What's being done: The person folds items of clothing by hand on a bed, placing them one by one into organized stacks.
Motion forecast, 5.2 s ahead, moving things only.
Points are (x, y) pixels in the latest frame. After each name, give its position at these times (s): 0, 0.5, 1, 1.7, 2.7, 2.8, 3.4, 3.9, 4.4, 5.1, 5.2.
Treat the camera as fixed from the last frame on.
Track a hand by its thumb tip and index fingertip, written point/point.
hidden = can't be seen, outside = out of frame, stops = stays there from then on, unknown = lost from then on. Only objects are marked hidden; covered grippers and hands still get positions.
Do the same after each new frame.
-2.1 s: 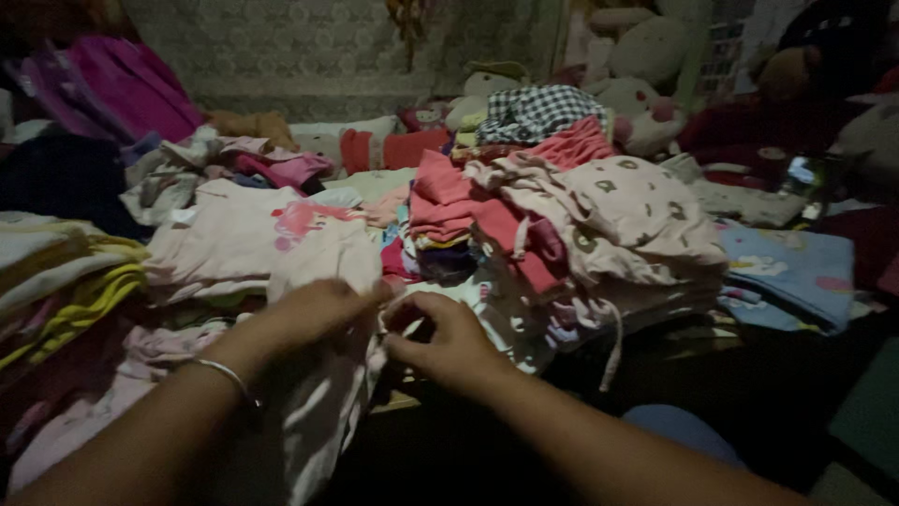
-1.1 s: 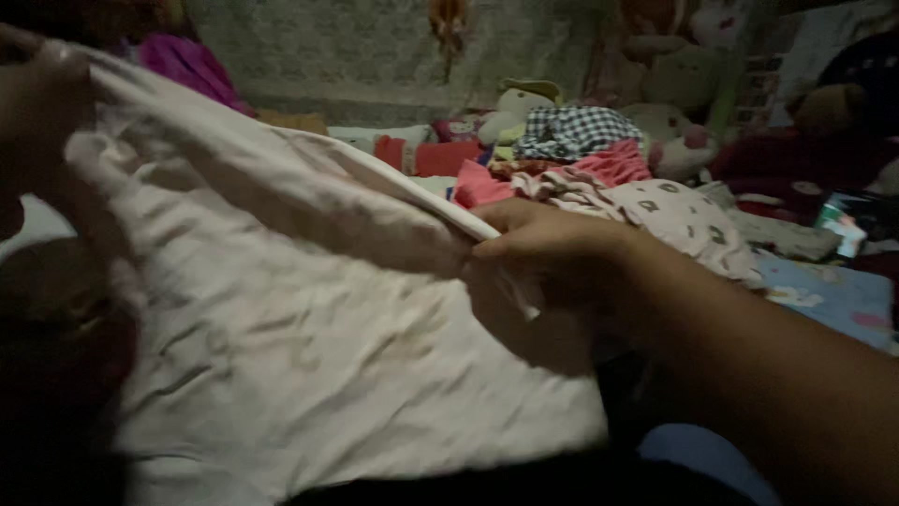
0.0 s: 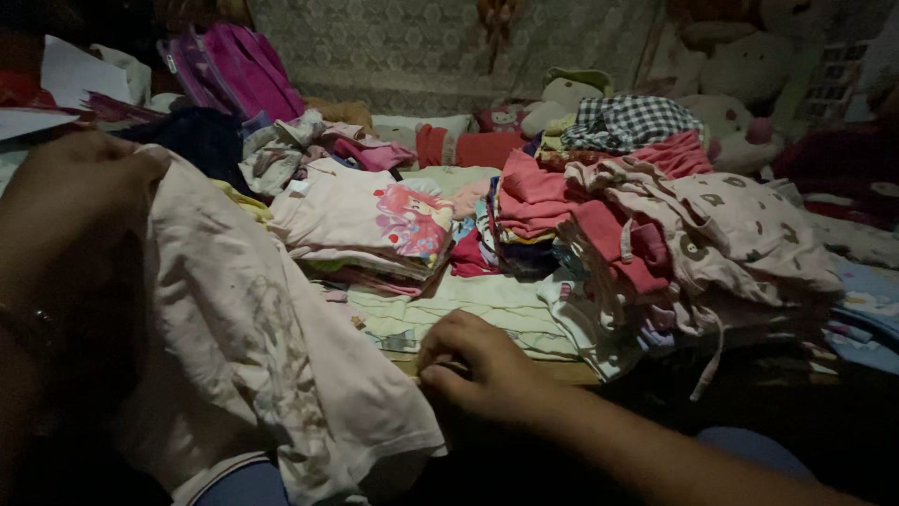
pale pink T-shirt with gold lettering: (267, 351) (282, 349) (322, 384) (383, 340) (368, 360) (359, 358) (365, 366) (367, 355) (311, 225) (370, 167) (355, 199)
left hand: (155, 155)/(157, 178) (161, 158)/(167, 176) (195, 198)/(190, 205) (396, 147)/(415, 150) (197, 255)/(202, 249) (200, 259)/(205, 252) (217, 214)/(215, 201) (214, 196)/(218, 187) (198, 189)/(204, 184) (200, 42)/(216, 27) (191, 93)/(205, 83)
right hand: (426, 387)/(419, 365) (439, 349)/(435, 336) (501, 307)/(490, 293) (436, 340)/(419, 312) (559, 223)/(533, 193) (541, 263)/(523, 215) (538, 231)/(518, 213) (571, 232)/(547, 211) (547, 151)/(548, 141) (577, 115)/(575, 110) (570, 159)/(570, 154)

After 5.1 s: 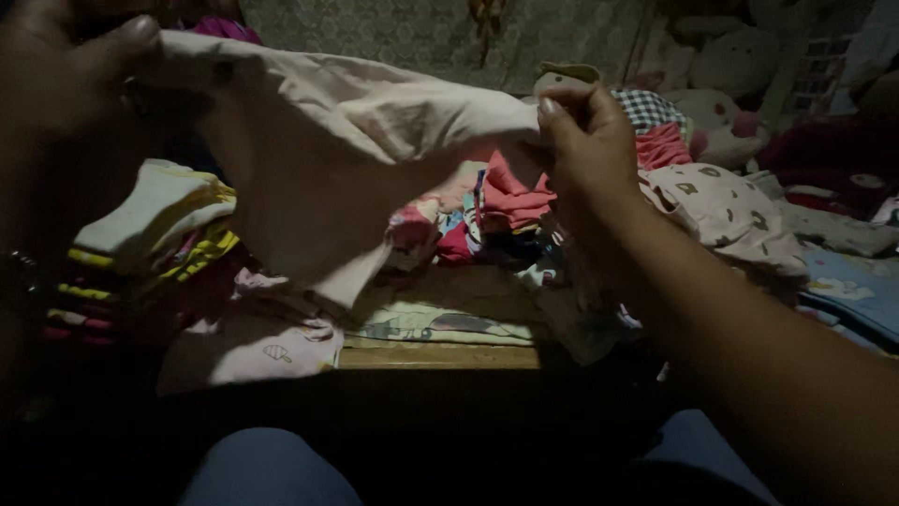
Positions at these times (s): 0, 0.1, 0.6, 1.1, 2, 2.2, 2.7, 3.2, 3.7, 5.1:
pale pink T-shirt with gold lettering: (337, 155) (326, 188) (354, 343) (368, 330) (365, 360) (360, 358) (359, 362) (367, 356) (370, 357) (396, 359)
left hand: (157, 32)/(175, 17) (156, 84)/(172, 74) (148, 319)/(167, 303) (154, 298)/(161, 291) (204, 339)/(196, 337) (199, 343)/(191, 334) (188, 328)/(215, 308) (175, 325)/(206, 310) (224, 339)/(249, 324) (325, 303)/(300, 292)
right hand: (544, 102)/(543, 96) (539, 145)/(541, 141) (541, 338)/(538, 330) (567, 334)/(562, 328) (508, 379)/(509, 338) (513, 379)/(528, 360) (504, 361)/(513, 342) (554, 360)/(555, 356) (536, 367)/(535, 354) (520, 357)/(494, 319)

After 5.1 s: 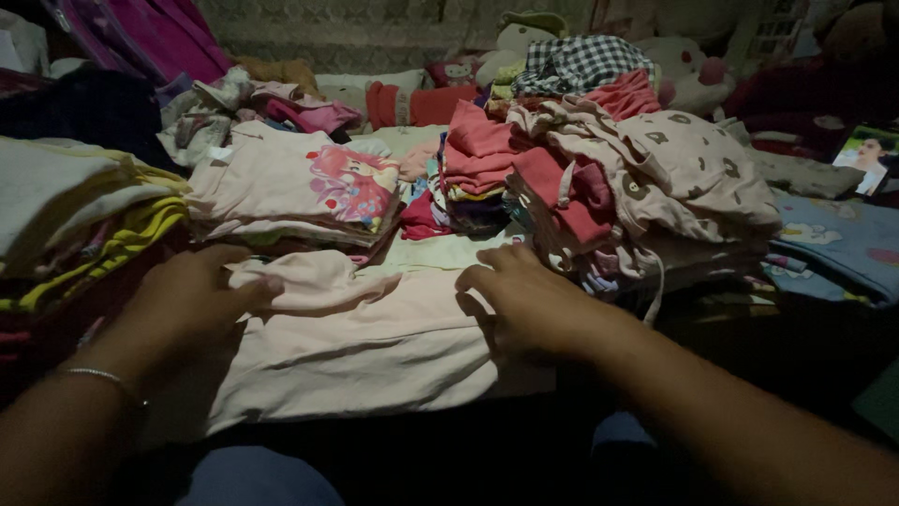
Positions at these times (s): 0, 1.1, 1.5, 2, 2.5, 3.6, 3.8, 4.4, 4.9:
pale pink T-shirt with gold lettering: (358, 344) (343, 351) (337, 348) (323, 362) (328, 358) (316, 336) (315, 329) (351, 331) (327, 331)
left hand: (273, 289)/(246, 279) (246, 288)/(246, 272) (245, 295)/(242, 278) (210, 344)/(177, 325) (234, 348)/(227, 320) (202, 274)/(197, 286) (201, 266)/(195, 280) (309, 309)/(295, 264) (262, 305)/(225, 271)
right hand: (492, 332)/(463, 295) (505, 334)/(480, 318) (483, 324)/(470, 314) (488, 325)/(465, 291) (487, 326)/(475, 309) (496, 352)/(490, 329) (496, 315)/(488, 299) (484, 281)/(480, 260) (489, 306)/(482, 284)

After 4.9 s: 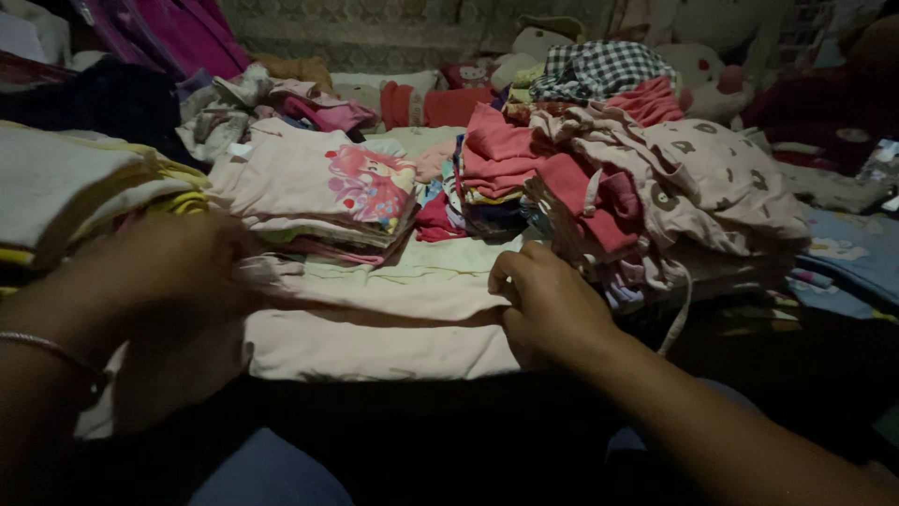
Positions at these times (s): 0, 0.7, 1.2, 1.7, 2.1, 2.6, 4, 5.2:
pale pink T-shirt with gold lettering: (344, 330) (324, 326) (329, 336) (334, 340) (315, 340) (308, 340) (312, 343) (356, 343)
left hand: (281, 302)/(245, 266) (188, 190)/(215, 202) (197, 301)/(198, 268) (229, 287)/(212, 241) (409, 329)/(402, 270) (461, 350)/(496, 327) (483, 296)/(499, 277) (315, 256)/(318, 240)
right hand: (507, 312)/(500, 288) (503, 276)/(496, 259) (510, 303)/(505, 287) (508, 309)/(501, 287) (518, 307)/(507, 280) (514, 289)/(514, 263) (511, 326)/(504, 312) (522, 285)/(534, 274)

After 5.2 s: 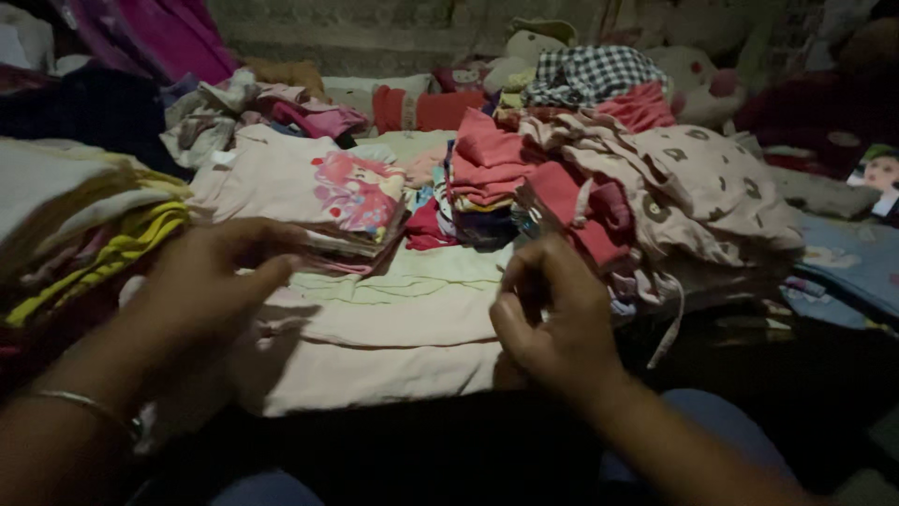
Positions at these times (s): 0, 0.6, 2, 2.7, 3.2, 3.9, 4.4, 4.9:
pale pink T-shirt with gold lettering: (337, 358) (328, 352) (276, 359) (286, 345) (368, 313) (383, 274) (385, 311) (385, 301)
left hand: (293, 268)/(297, 251) (251, 311)/(264, 301) (165, 270)/(204, 305) (231, 301)/(222, 270) (348, 364)/(368, 281) (316, 201)/(306, 186) (320, 288)/(330, 272) (329, 311)/(336, 260)
right hand: (508, 298)/(519, 286) (491, 320)/(506, 298) (267, 209)/(266, 179) (409, 376)/(382, 325) (445, 303)/(423, 291) (501, 251)/(478, 248) (468, 270)/(469, 252) (465, 306)/(462, 252)

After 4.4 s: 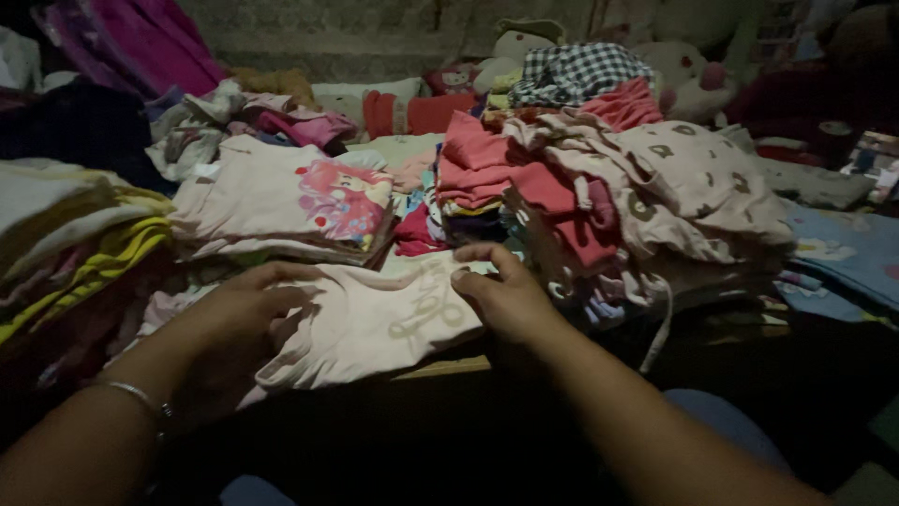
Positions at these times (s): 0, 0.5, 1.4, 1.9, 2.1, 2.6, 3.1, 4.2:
pale pink T-shirt with gold lettering: (372, 320) (374, 310) (361, 309) (343, 252) (271, 191) (288, 187) (276, 188) (276, 188)
left hand: (305, 299)/(315, 282) (314, 323)/(321, 270) (304, 311)/(307, 263) (246, 282)/(247, 275) (216, 313)/(218, 300) (231, 322)/(228, 322) (234, 319)/(228, 320) (247, 314)/(233, 310)
right hand: (456, 277)/(457, 259) (454, 314)/(450, 258) (439, 282)/(430, 250) (379, 147)/(351, 142) (298, 95)/(265, 74) (368, 183)/(353, 162) (354, 154)/(351, 112) (336, 147)/(343, 149)

